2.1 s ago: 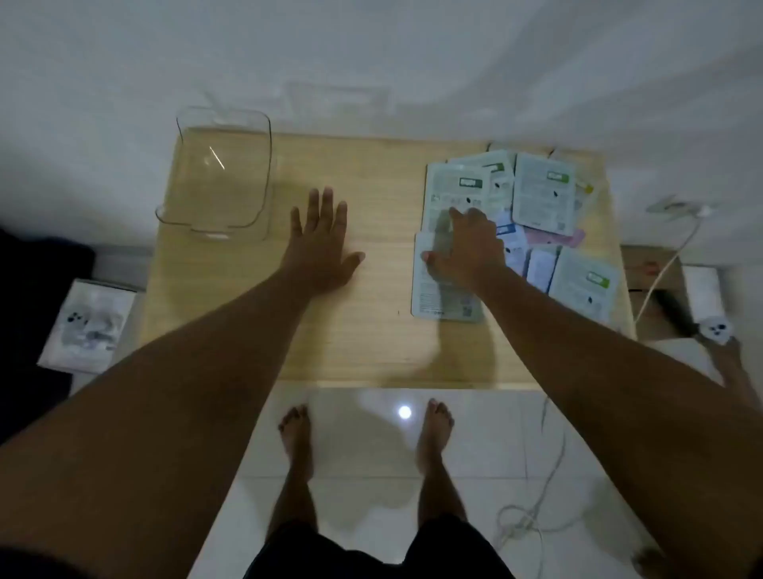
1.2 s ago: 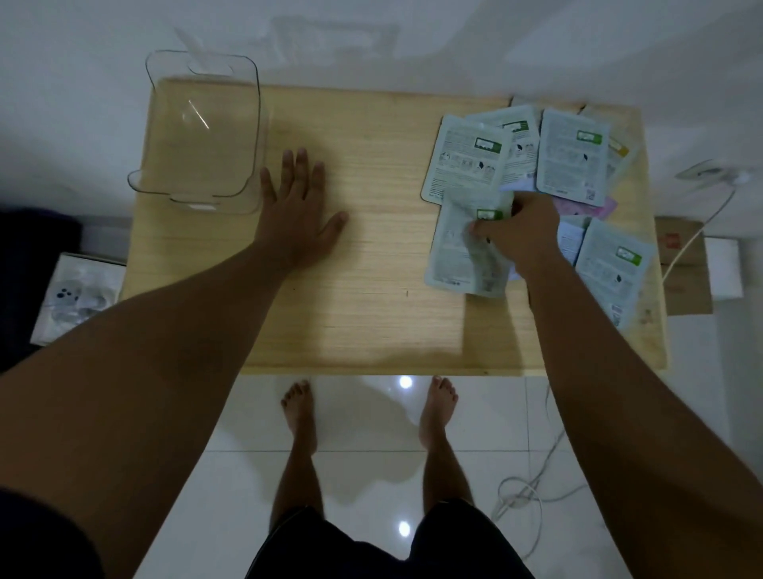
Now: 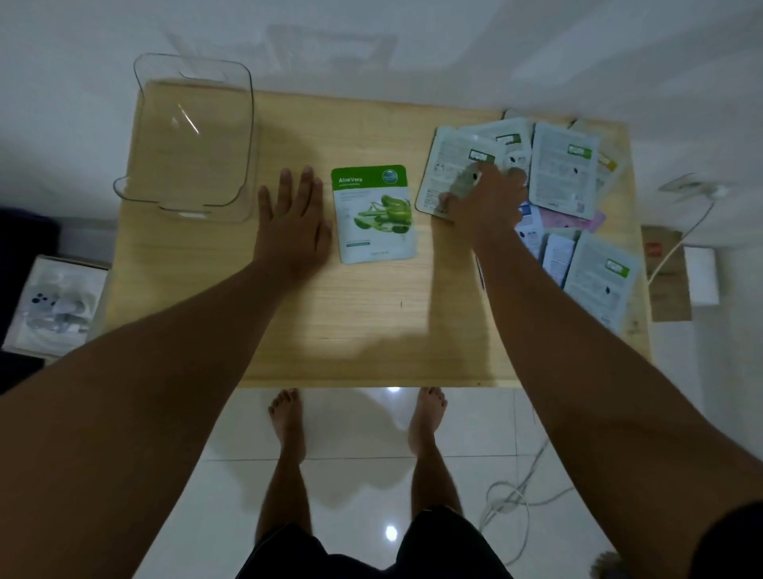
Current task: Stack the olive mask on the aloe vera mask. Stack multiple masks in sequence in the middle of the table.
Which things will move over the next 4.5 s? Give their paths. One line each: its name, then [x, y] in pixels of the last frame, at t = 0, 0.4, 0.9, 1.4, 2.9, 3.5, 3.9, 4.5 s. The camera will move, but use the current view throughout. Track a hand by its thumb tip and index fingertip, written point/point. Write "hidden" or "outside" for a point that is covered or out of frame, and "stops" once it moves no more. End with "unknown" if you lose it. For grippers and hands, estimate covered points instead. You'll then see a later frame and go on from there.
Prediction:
olive mask packet: [459, 173] [471, 155] [376, 203] [375, 209] [373, 221] stops
aloe vera mask packet: [564, 170] [564, 170] [564, 170] [564, 170] [550, 150] [389, 203] [381, 211] [381, 211]
olive mask packet: [507, 143] [507, 143] [507, 143] [507, 143] [507, 143] [507, 143] [507, 143] [493, 134]
right hand: [447, 195]/[479, 168] [460, 179]/[484, 153] [347, 227]/[393, 196] [344, 239]/[389, 200] [541, 159]/[542, 149] [354, 211]/[365, 186] [421, 185]/[435, 152] [501, 131]/[506, 130]

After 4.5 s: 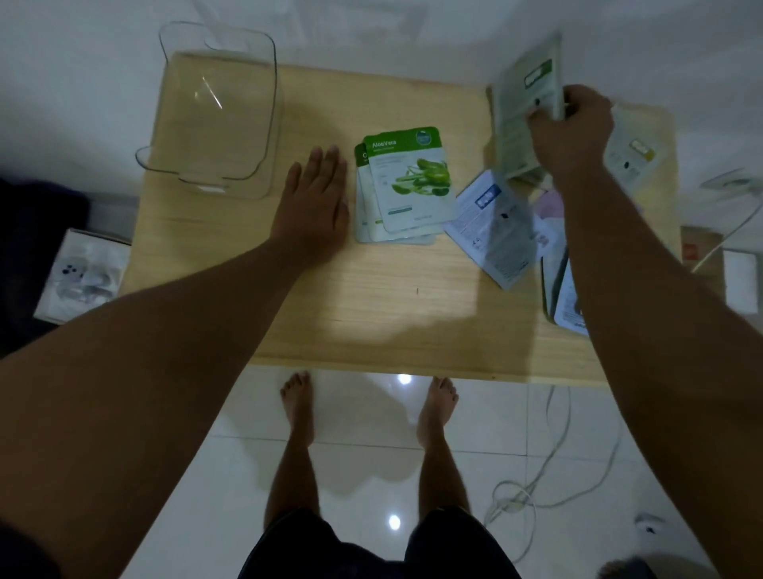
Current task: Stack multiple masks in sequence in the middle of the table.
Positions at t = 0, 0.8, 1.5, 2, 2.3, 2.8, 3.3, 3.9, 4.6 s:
olive mask packet: [526, 110] [412, 170] [398, 178] [398, 178] [398, 178] [398, 178] hidden hidden hidden
blueberry mask packet: [496, 228] [496, 228] [490, 228] [530, 168] [423, 131] [403, 175] [422, 177] stops
honey mask packet: [632, 153] [632, 153] [632, 153] [632, 153] [632, 153] [632, 153] [632, 153] [607, 145] [590, 145]
left hand: [340, 204]/[337, 163] [353, 189]/[346, 156] [365, 190]/[349, 156] stops
right hand: [534, 111]/[539, 111] [417, 187]/[430, 159] [482, 226]/[522, 200] [548, 137]/[549, 139] [404, 124]/[415, 144] [398, 189]/[432, 159] [490, 158]/[528, 130] [578, 164]/[610, 163] [544, 162]/[589, 164]

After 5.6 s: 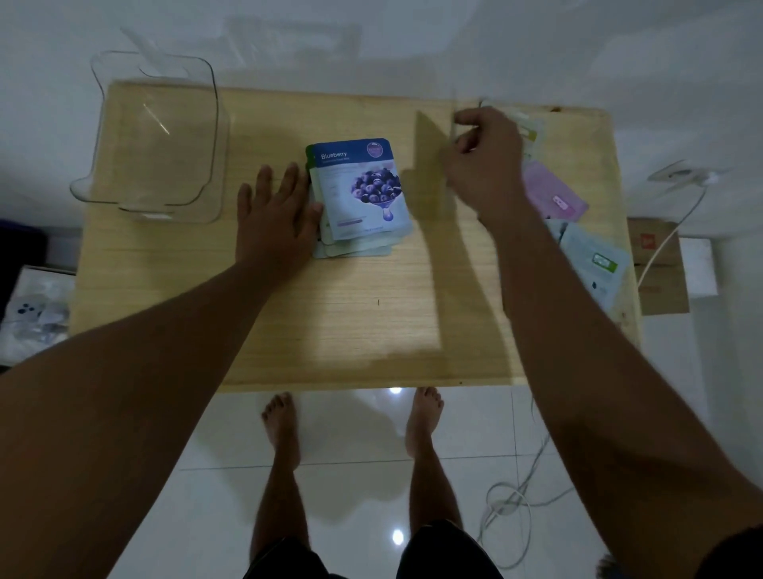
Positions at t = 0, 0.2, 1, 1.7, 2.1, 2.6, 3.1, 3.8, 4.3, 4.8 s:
honey mask packet: [454, 155] [367, 169] [370, 182] [370, 182] [370, 182] [370, 182] hidden hidden hidden hidden
honey mask packet: [525, 135] [525, 135] [504, 136] [483, 155] [470, 120] [366, 169] [361, 179] [365, 183] stops
cucumber mask packet: [594, 265] [594, 265] [594, 265] [594, 265] [594, 265] [594, 265] [594, 265] [618, 291] [576, 263] [544, 238]
blueberry mask packet: [526, 274] [526, 274] [526, 274] [526, 274] [526, 274] [526, 274] [526, 274] [533, 313] [520, 278] [508, 245]
cucumber mask packet: [509, 252] [509, 252] [509, 252] [509, 252] [509, 252] [509, 252] [509, 252] [514, 278] [489, 270] [472, 238]
pink pomegranate mask packet: [551, 196] [551, 196] [551, 196] [551, 196] [551, 196] [551, 196] [551, 196] [533, 211] [493, 194] [469, 189]
right hand: [457, 152]/[453, 126] [342, 176]/[351, 160] [471, 153]/[520, 133] [453, 184]/[504, 159] [490, 107]/[495, 103] [331, 175]/[344, 162] [336, 193]/[338, 163] [509, 232]/[514, 216] [466, 225]/[472, 202] [506, 212]/[559, 201]

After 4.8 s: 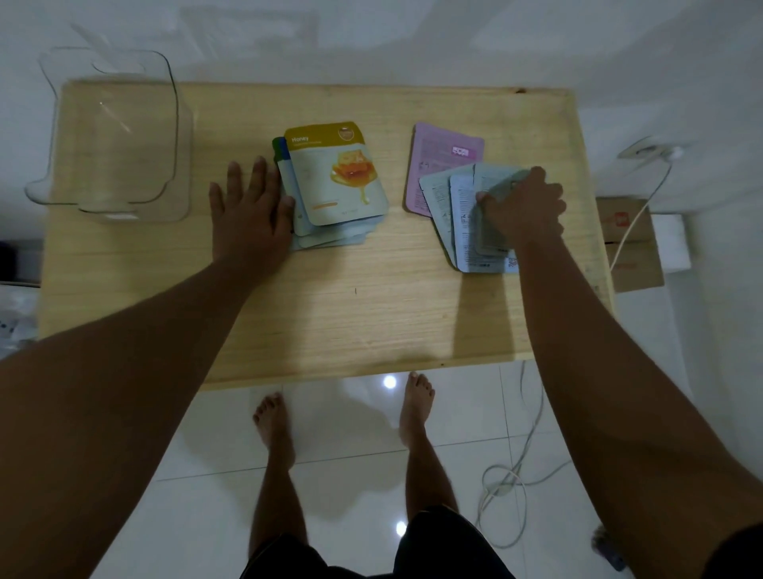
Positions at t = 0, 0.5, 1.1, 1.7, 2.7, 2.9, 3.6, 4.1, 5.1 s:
cucumber mask packet: [505, 211] [421, 147] [308, 170] [342, 176] [342, 176] [342, 176] [342, 176] [342, 176] hidden
blueberry mask packet: [470, 223] [470, 223] [470, 223] [488, 225] [402, 148] [343, 174] [331, 185] [323, 188] [323, 188]
cucumber mask packet: [440, 209] [440, 209] [440, 209] [440, 209] [440, 209] [440, 209] [440, 209] [464, 210] [323, 150]
right hand: [477, 195]/[528, 181] [421, 133]/[430, 99] [310, 185]/[310, 152] [438, 195]/[466, 170] [401, 158]/[385, 146] [331, 174]/[347, 161] [330, 177]/[347, 153] [437, 228]/[484, 196] [325, 160]/[330, 165]

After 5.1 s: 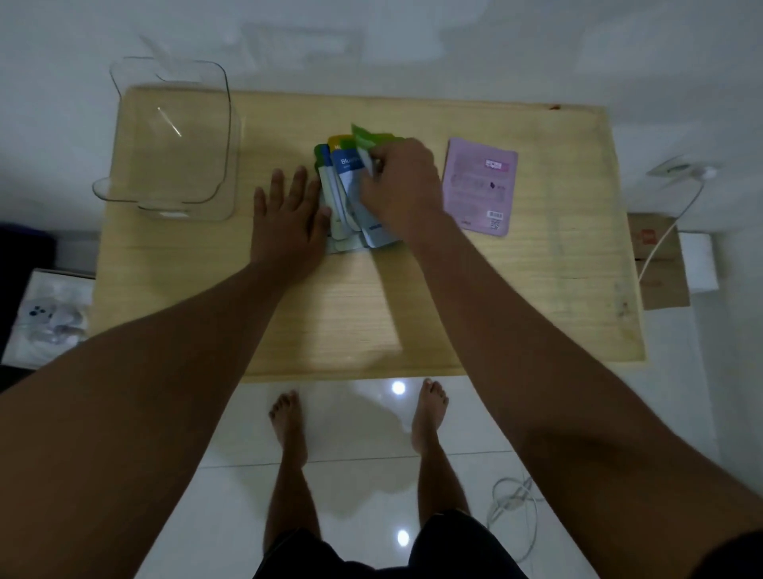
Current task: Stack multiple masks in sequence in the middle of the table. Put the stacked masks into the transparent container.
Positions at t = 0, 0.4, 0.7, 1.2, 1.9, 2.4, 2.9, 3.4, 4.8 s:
cucumber mask packet: [372, 161] [374, 184] [376, 182] [403, 148] [403, 148] [403, 148] hidden hidden hidden
pink pomegranate mask packet: [479, 186] [479, 186] [479, 186] [475, 182] [376, 169] [372, 183] [369, 185] [357, 186] [251, 6]
stack of mask packets: hidden hidden hidden hidden hidden hidden [369, 194] [363, 191] [289, 34]
left hand: [324, 210]/[311, 176] [324, 211]/[312, 177] [324, 210]/[312, 177] [324, 211]/[312, 178] [325, 210]/[312, 176] [325, 210]/[314, 177] [327, 168]/[318, 209] [342, 196]/[336, 200] [254, 46]/[232, 6]
right hand: [367, 170]/[370, 174] [357, 192]/[368, 158] [359, 190]/[369, 164] [451, 194]/[498, 170] [367, 197]/[371, 175] [381, 188]/[402, 161] [380, 188]/[409, 195] [369, 197]/[389, 188] [308, 66]/[305, 45]

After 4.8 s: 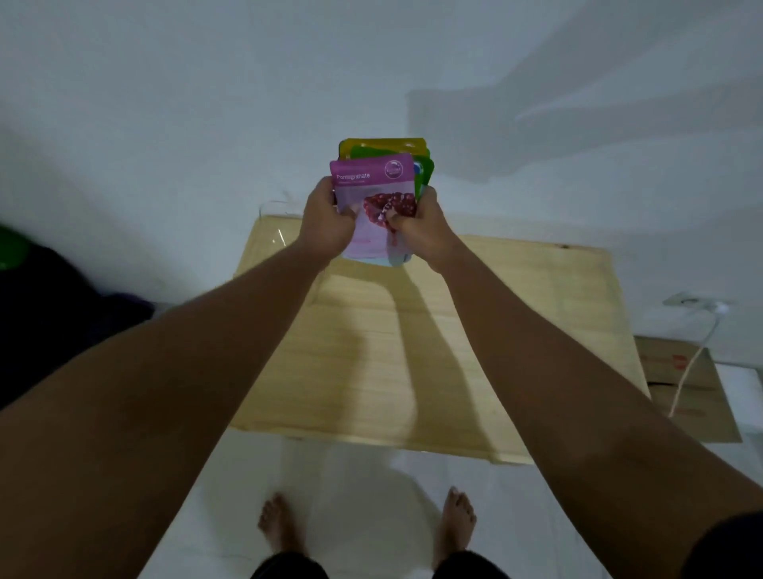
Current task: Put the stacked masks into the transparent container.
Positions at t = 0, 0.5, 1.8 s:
pink pomegranate mask packet: [374, 207] [272, 191] [291, 224]
stack of mask packets: [379, 203] [277, 185] [292, 220]
left hand: [358, 208]/[349, 188] [257, 189]/[249, 174] [271, 219]/[273, 205]
right hand: [388, 220]/[387, 209] [284, 200]/[302, 176] [300, 223]/[311, 205]

